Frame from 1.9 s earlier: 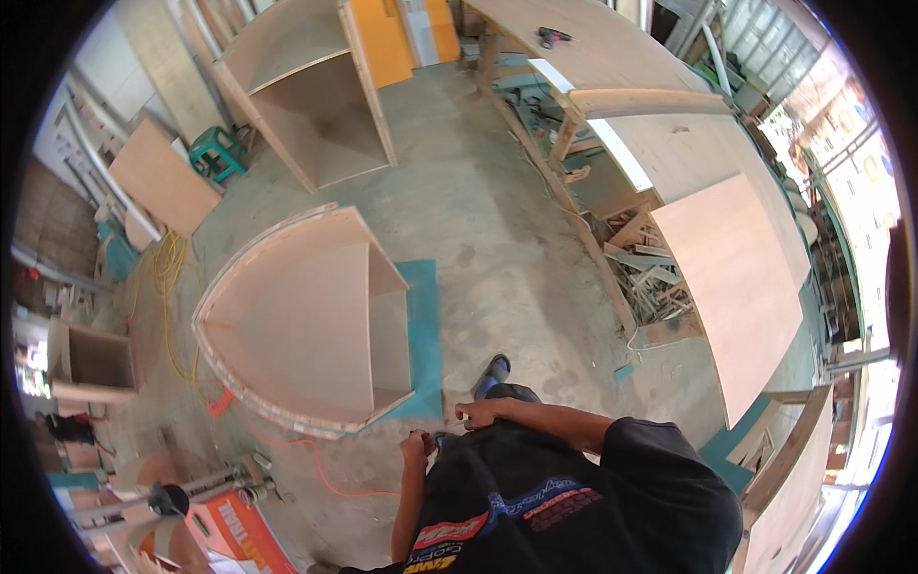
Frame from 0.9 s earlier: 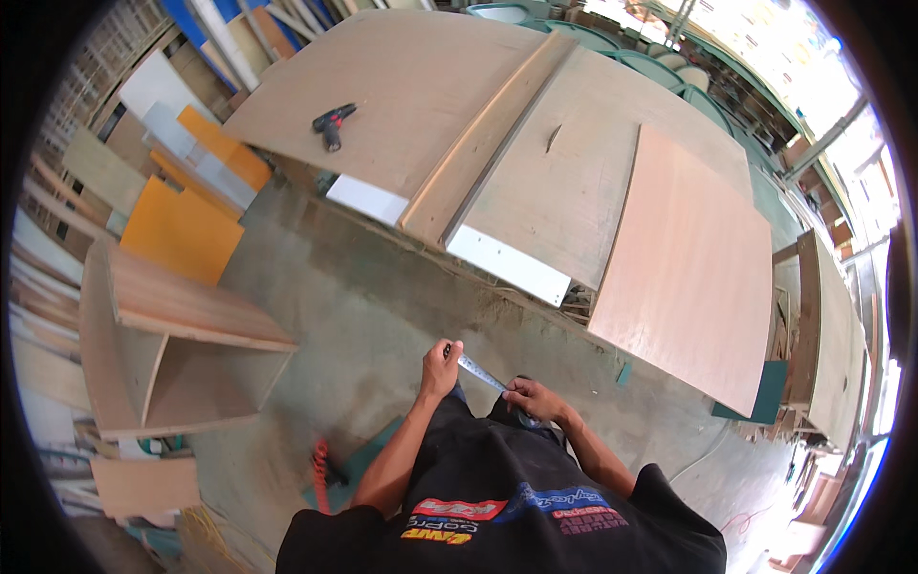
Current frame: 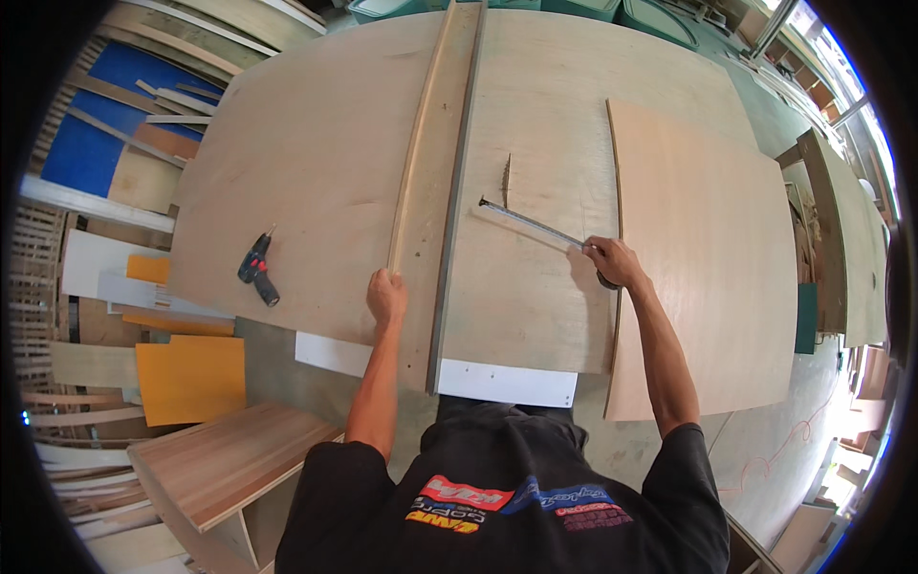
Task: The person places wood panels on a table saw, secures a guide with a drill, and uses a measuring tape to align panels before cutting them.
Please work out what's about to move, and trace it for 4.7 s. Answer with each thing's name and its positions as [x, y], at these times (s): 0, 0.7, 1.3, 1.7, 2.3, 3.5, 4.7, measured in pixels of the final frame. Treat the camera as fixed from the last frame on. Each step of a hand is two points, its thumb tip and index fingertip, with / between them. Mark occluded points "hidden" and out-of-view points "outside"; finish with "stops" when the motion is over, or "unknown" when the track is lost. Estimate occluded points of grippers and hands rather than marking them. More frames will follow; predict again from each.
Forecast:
black tape measure: [610, 276] [605, 223] stops
long wooden saw guide with metal edge: [435, 179] [446, 185] [446, 188] [448, 185] [445, 195] stops
left hand: [398, 276]/[387, 276] [409, 282]/[402, 283] [409, 284]/[401, 282] [410, 281]/[401, 279] [410, 284]/[400, 284] [409, 283]/[401, 280] [396, 233]/[389, 225]
right hand: [589, 247]/[589, 249] [584, 206]/[583, 207] stops

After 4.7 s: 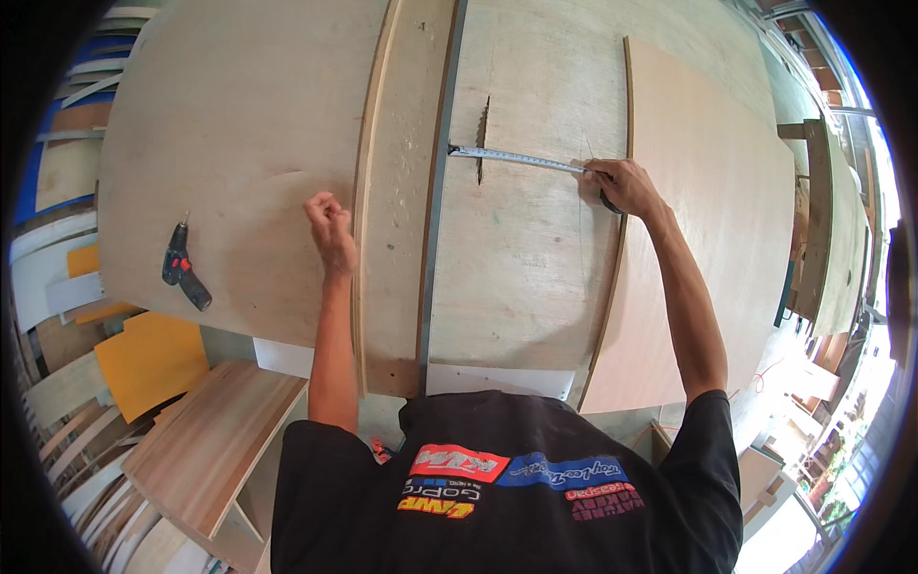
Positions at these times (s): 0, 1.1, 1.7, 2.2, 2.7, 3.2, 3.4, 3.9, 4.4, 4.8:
black tape measure: [612, 199] [604, 201] [245, 271] [259, 268] stops
cordless drill: [182, 267] [182, 267] [182, 267] [179, 269] [179, 220] outside outside outside outside outside
long wooden saw guide with metal edge: [404, 158] [419, 129] [425, 115] [418, 118] [428, 95] [418, 109] [422, 107] [420, 110] [423, 110] [432, 109]
left hand: [338, 212]/[328, 201] [379, 178]/[367, 184] [407, 174]/[392, 170] [407, 185]/[388, 174] [404, 182]/[393, 182] [394, 183]/[381, 186] [396, 183]/[384, 188] [394, 185]/[382, 189] [399, 170]/[385, 174] [406, 94]/[392, 103]
right hand: [595, 173]/[587, 167] [582, 148]/[576, 168] [252, 258]/[260, 245] [187, 301]/[178, 249] [203, 251]/[192, 185] [448, 6]/[457, 4] outside outside [457, 4]/[464, 2] [451, 3]/outside

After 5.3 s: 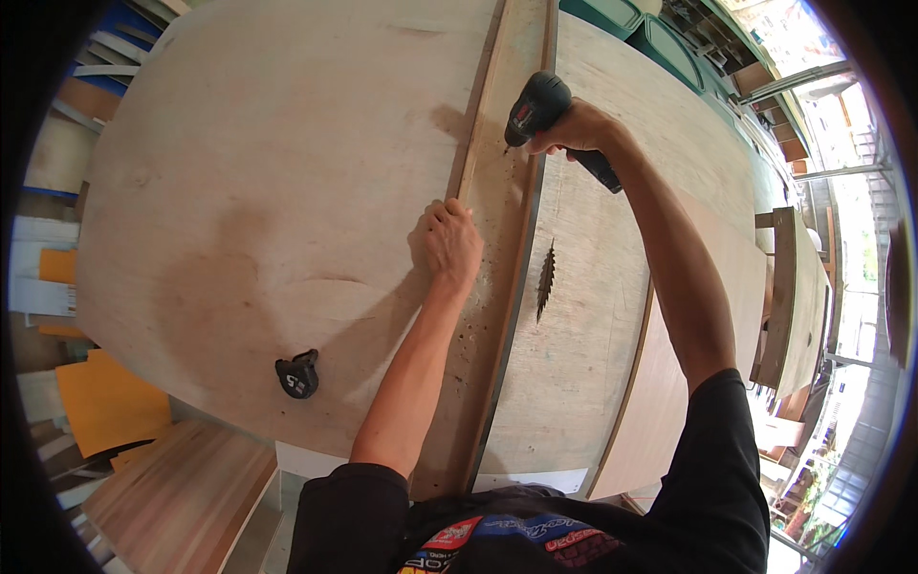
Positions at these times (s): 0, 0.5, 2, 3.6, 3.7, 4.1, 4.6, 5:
cordless drill: [554, 122] [554, 119] [577, 248] [502, 369] [500, 363] [502, 362] [347, 441] [321, 379]
long wooden saw guide with metal edge: [492, 234] [489, 236] [477, 242] [480, 262] [480, 259] [481, 268] [476, 268] [493, 269]
left hand: [468, 211]/[454, 216] [466, 212]/[452, 214] [458, 229]/[440, 217] [464, 356]/[464, 345] [463, 355]/[465, 344] [437, 384]/[418, 370] [416, 391]/[406, 392] [424, 391]/[415, 398]
right hand: [536, 147]/[543, 139] [544, 146]/[548, 140] [556, 259]/[560, 240] [502, 391]/[509, 368] [500, 389]/[509, 365] [503, 389]/[509, 363] [369, 452]/[339, 422] [327, 395]/[301, 369]

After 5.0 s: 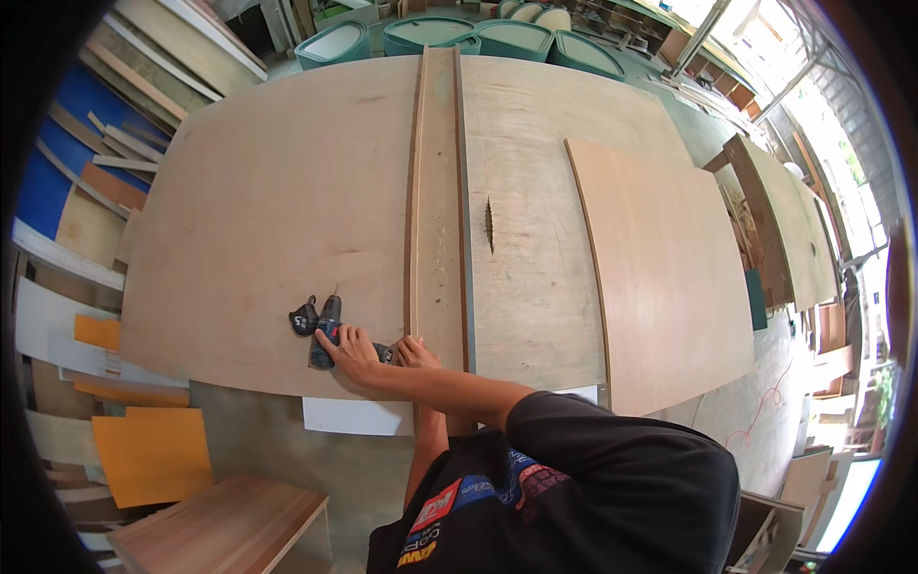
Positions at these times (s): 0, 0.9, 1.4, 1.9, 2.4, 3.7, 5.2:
large plywood panel: [670, 270] [670, 270] [670, 270] [670, 270] [670, 270] [670, 270] [704, 320]
left hand: [418, 338]/[412, 344] [331, 434]/[336, 428] [442, 352]/[453, 341] [382, 359]/[388, 349] [385, 378]/[387, 369] [560, 416]/[557, 424] [590, 439]/[574, 444]
right hand: [341, 353]/[318, 331] [585, 417]/[594, 411] [579, 366]/[592, 376] [563, 393]/[573, 390] [552, 405]/[563, 409] [625, 484]/[624, 492] [738, 370]/[733, 382]

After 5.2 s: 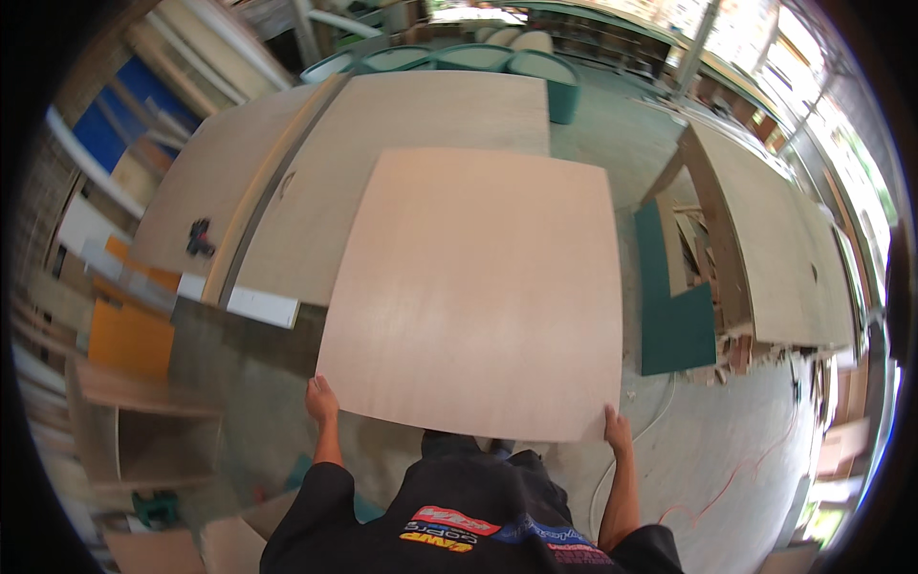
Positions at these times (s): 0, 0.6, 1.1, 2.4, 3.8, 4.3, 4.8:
large plywood panel: [476, 287] [466, 339] [484, 330] [366, 389] [327, 365] [310, 361] [309, 335]
left hand: [319, 374]/[315, 379] [325, 428]/[327, 425] [354, 433]/[353, 435] [269, 481]/[270, 479] [328, 498]/[341, 505] [329, 500]/[348, 512] [330, 496]/[344, 504]
right hand: [607, 405]/[604, 424] [626, 423]/[619, 433] [641, 412]/[633, 425] [578, 423]/[583, 424] [463, 288]/[488, 292] [464, 281]/[490, 286] [467, 266]/[494, 275]

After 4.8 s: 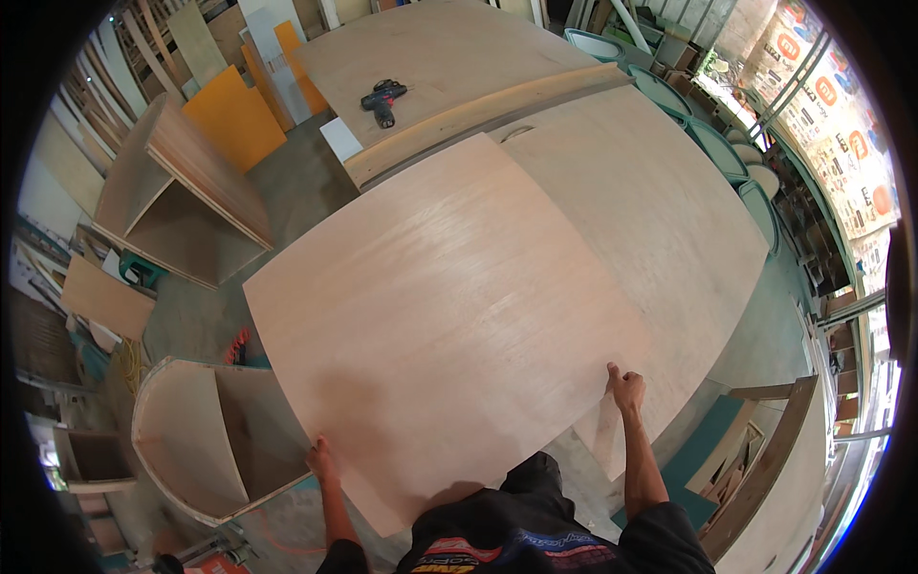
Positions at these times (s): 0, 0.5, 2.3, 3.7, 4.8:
large plywood panel: [442, 316] [471, 295] [532, 265] [582, 220] [612, 191]
left hand: [320, 434]/[325, 445] [349, 414]/[357, 430] [403, 306]/[392, 322] [500, 247]/[484, 269] [520, 229]/[504, 240]
right hand: [611, 364]/[621, 387] [639, 337]/[646, 360] [595, 377]/[604, 402] [670, 314]/[674, 338] [529, 255]/[547, 233]

